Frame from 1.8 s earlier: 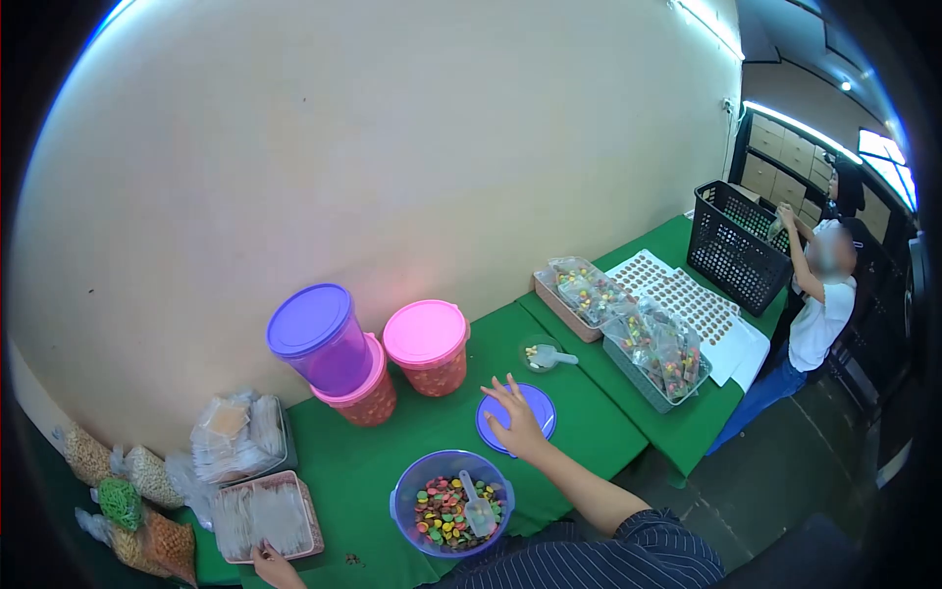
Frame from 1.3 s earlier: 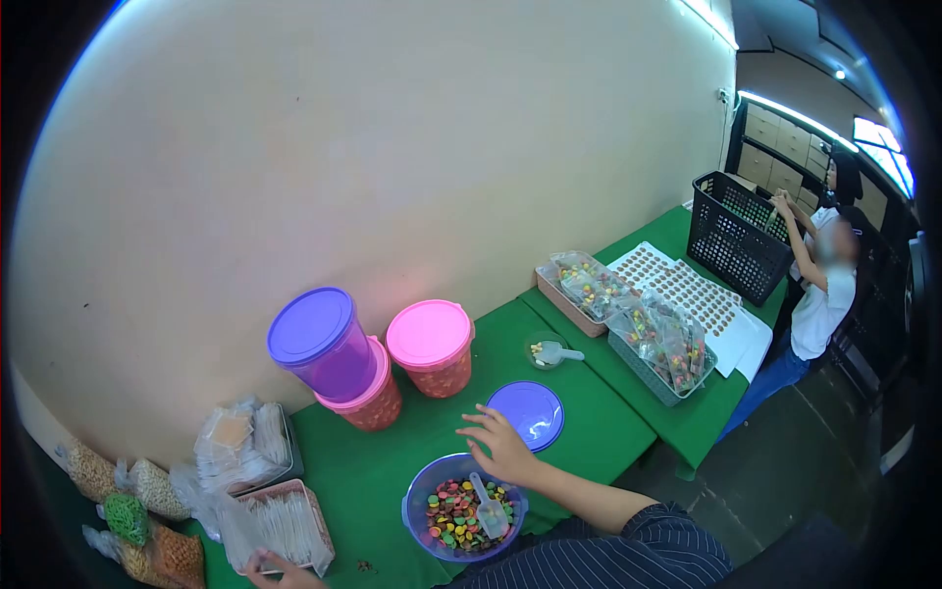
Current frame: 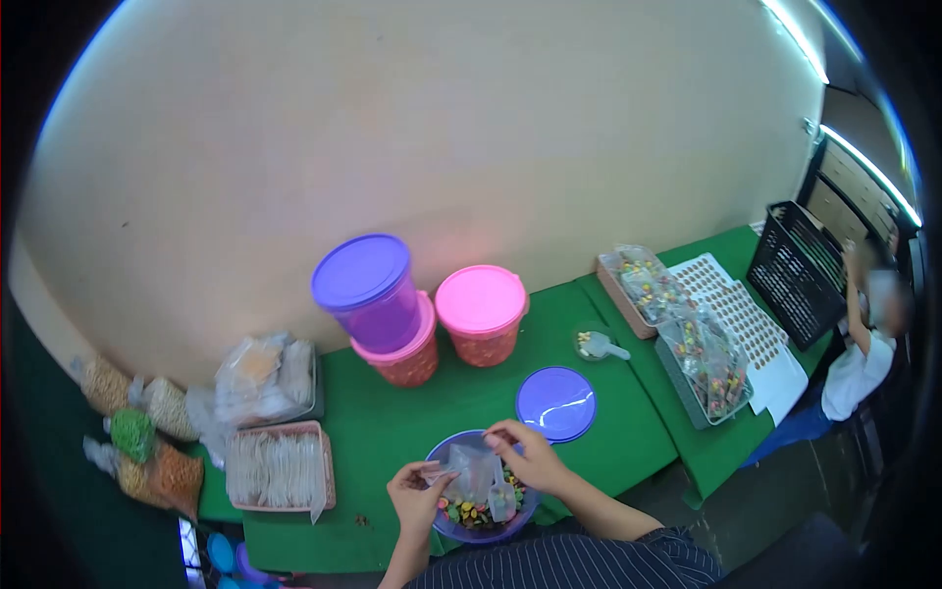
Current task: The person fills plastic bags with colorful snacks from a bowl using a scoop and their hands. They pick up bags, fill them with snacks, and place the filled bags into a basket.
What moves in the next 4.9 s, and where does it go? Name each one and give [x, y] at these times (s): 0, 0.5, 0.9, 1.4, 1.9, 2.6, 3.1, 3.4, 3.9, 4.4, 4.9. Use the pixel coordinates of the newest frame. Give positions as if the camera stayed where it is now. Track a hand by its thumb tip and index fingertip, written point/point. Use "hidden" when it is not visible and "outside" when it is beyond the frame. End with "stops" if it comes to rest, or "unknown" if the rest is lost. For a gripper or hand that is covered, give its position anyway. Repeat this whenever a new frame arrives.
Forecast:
clear plastic scoop: [502, 498] [502, 498] [502, 498] [502, 498] [502, 498] [502, 498] [496, 496] [507, 506] [477, 479] [489, 493] [492, 514]
clear plastic zip bag: [471, 470] [457, 469] [482, 483] [479, 479] [453, 489] [419, 514] [360, 492] [403, 462] [416, 459] stops
left hand: [452, 476]/[436, 461] [467, 483]/[444, 466] [489, 490]/[475, 452] [498, 490]/[473, 463] [469, 524]/[423, 491] [436, 535]/[397, 498] [385, 481]/[352, 488] [422, 457]/[404, 448] stops
right hand: [486, 448]/[485, 441] [476, 478]/[468, 461] [485, 482]/[474, 460] [500, 480]/[492, 448] [486, 467]/[475, 467] [489, 483]/[462, 439] [467, 478]/[450, 454] [509, 490]/[509, 486] [485, 466]/[485, 464] [506, 498]/[508, 496] [498, 516]/[504, 515]

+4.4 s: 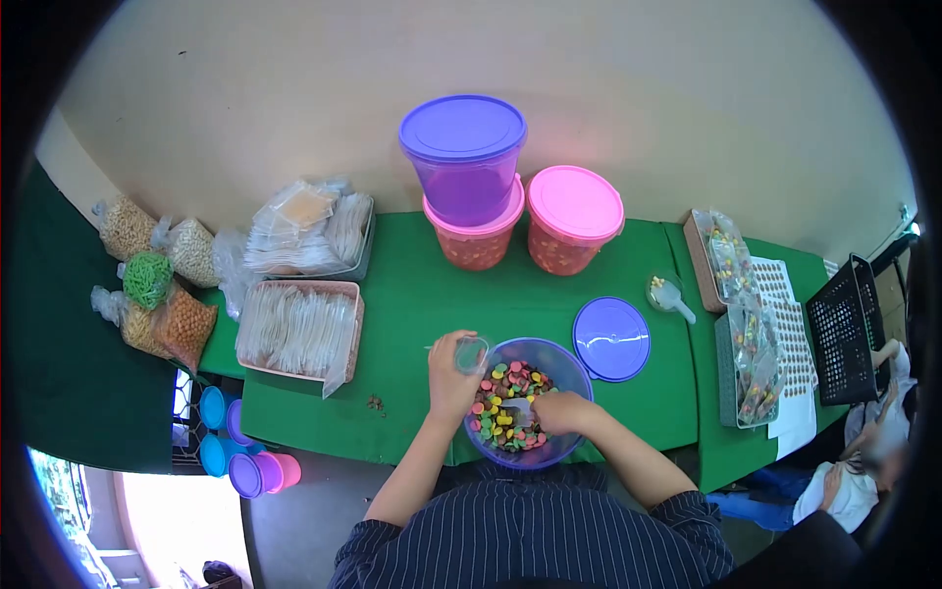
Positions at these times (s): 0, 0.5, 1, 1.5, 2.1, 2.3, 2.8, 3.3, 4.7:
clear plastic scoop: [518, 409] [515, 432] [510, 413] [516, 379] [533, 381] [558, 378] [591, 384] [569, 399] [576, 406]
clear plastic zip bag: [469, 355] [470, 357] [470, 358] [468, 374] [463, 407] [473, 385] [534, 395] [523, 400] [531, 401]
right hand: [543, 423]/[544, 421] [529, 441]/[533, 441] [519, 405]/[527, 416] [548, 372]/[541, 364] [580, 375]/[564, 371] [614, 371]/[595, 365] [651, 372]/[632, 364] [608, 392]/[603, 383] [609, 415]/[610, 394]

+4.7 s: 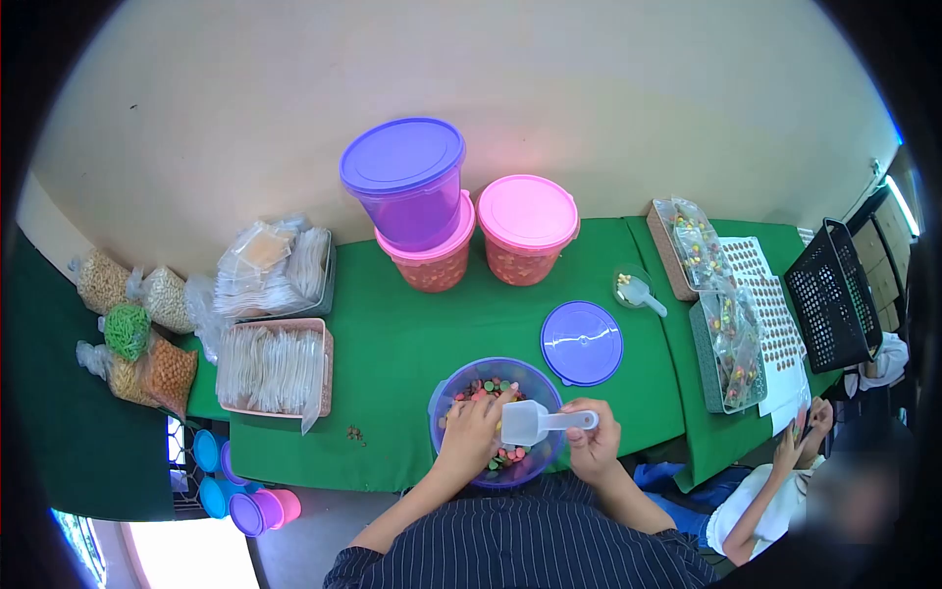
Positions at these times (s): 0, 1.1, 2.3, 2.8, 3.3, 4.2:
clear plastic scoop: [539, 423] [509, 439] [552, 384] [553, 399] [548, 403] hidden
clear plastic zip bag: [497, 420] [436, 432] [437, 429] [500, 423] [494, 420] [490, 427]
left hand: [498, 435]/[509, 391] [449, 429]/[394, 406] [444, 421]/[384, 388] [519, 443]/[496, 386] [515, 438]/[485, 387] [480, 421]/[468, 397]
right hand: [568, 432]/[569, 409] [506, 425]/[503, 423] [605, 357]/[589, 357] [602, 368]/[590, 366] [580, 384]/[575, 381] [510, 412]/[507, 396]

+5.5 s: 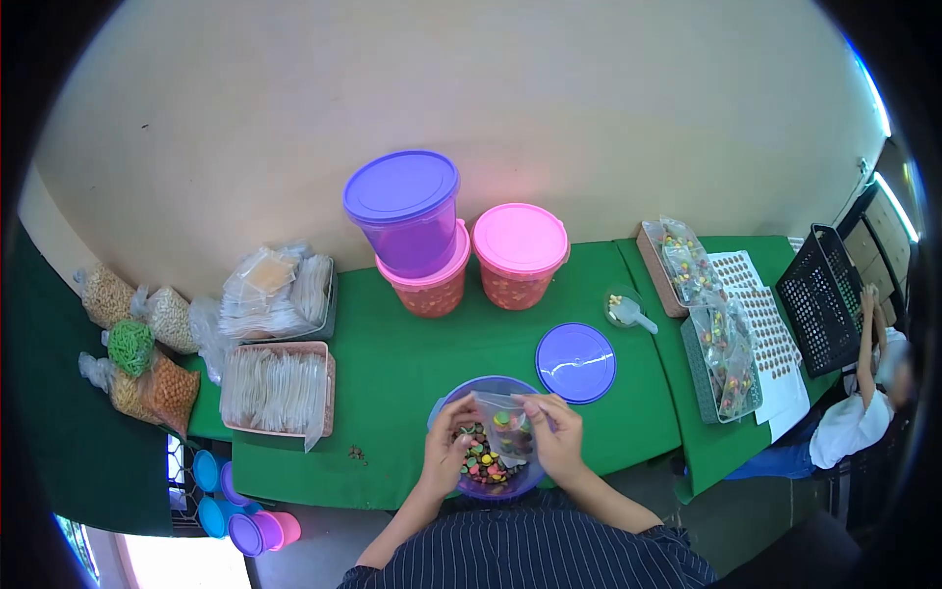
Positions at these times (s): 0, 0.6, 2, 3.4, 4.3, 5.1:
clear plastic zip bag: [505, 427] [492, 439] [467, 414] [720, 345] stops
clear plastic zip bag: hidden hidden hidden [306, 386] [402, 414] [481, 431]
left hand: [474, 435]/[465, 394] [483, 442]/[505, 420] [504, 439]/[481, 405] [313, 408]/[297, 395] [407, 416]/[394, 410] [498, 461]/[466, 390]
right hand: [525, 411]/[518, 397] [498, 435]/[501, 421] [507, 438]/[492, 407] [714, 367]/[710, 365] [508, 415]/[501, 393] [486, 416]/[487, 420]

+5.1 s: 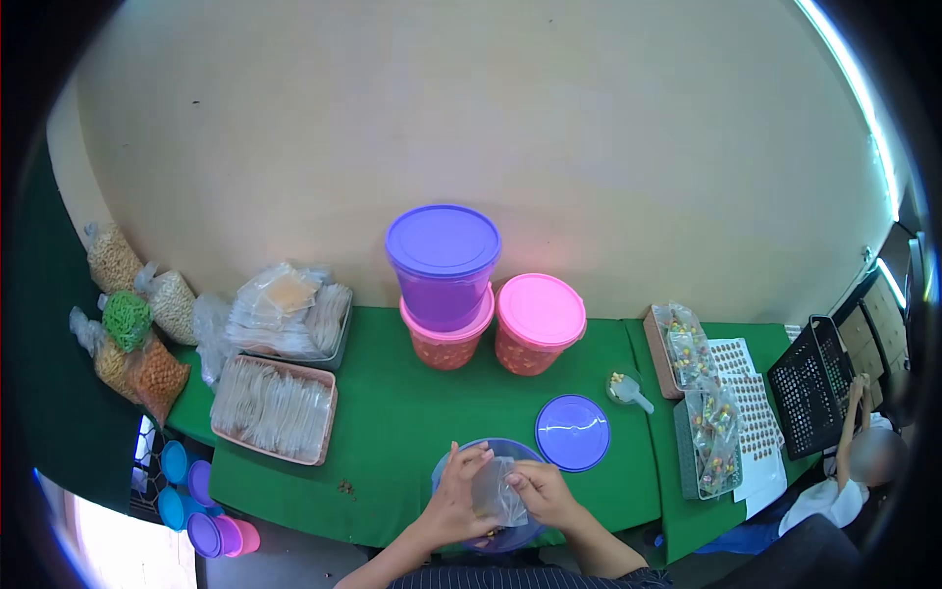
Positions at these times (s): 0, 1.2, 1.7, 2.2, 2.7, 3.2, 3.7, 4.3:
clear plastic zip bag: [496, 490] [500, 468] [547, 513] [496, 523] [498, 517] [512, 511] [518, 513] [489, 505]
left hand: [505, 518]/[490, 453] [524, 503]/[554, 469] [566, 525]/[560, 489] [508, 550]/[516, 500] [493, 539]/[509, 495] [495, 543]/[510, 479] [489, 534]/[502, 464] [496, 535]/[511, 483]
right hand: [505, 478]/[503, 481] [530, 502]/[530, 498] [556, 525]/[553, 528] [486, 533]/[502, 519] [505, 516]/[511, 512] [530, 509]/[523, 510] [554, 502]/[534, 508] [497, 515]/[506, 512]

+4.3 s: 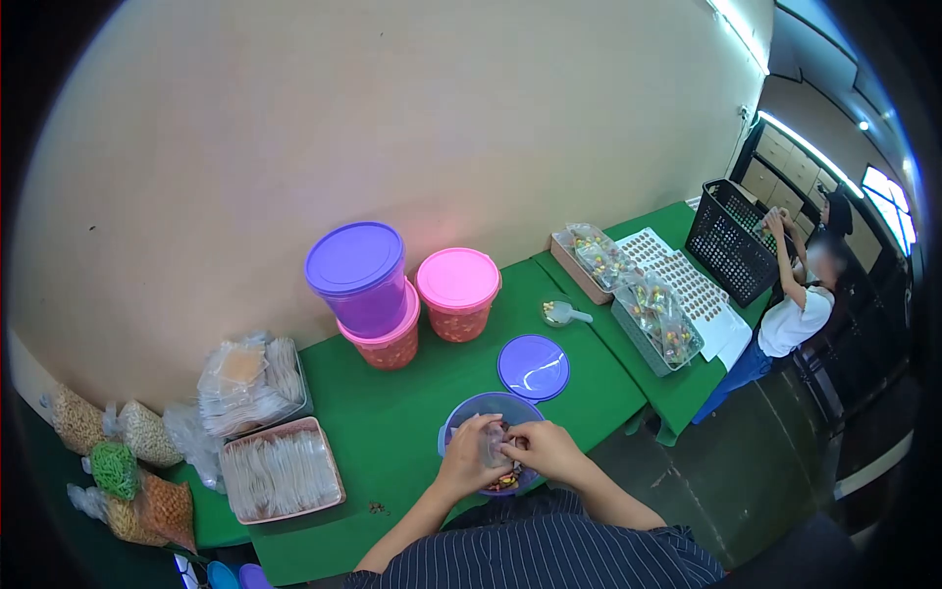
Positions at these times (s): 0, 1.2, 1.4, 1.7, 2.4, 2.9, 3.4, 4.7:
clear plastic scoop: [499, 425] [499, 425] [499, 425] [499, 425] [499, 425] [498, 446] [487, 403] [488, 447]
clear plastic zip bag: [495, 445] [483, 445] [492, 448] [491, 447] [441, 450] [367, 442] [363, 444] [405, 455]
left hand: [514, 467]/[501, 417] [490, 463]/[477, 445] [498, 460]/[466, 442] [502, 463]/[468, 449] [457, 444]/[414, 425] [353, 444]/[298, 432] [358, 448]/[298, 431] [417, 452]/[390, 427]
right hand: [505, 449]/[511, 445] [502, 447]/[508, 437] [523, 425]/[517, 416] [513, 430]/[500, 432] [475, 487]/[465, 455] [477, 438]/[481, 415] [496, 411]/[498, 405] [497, 419]/[496, 431]

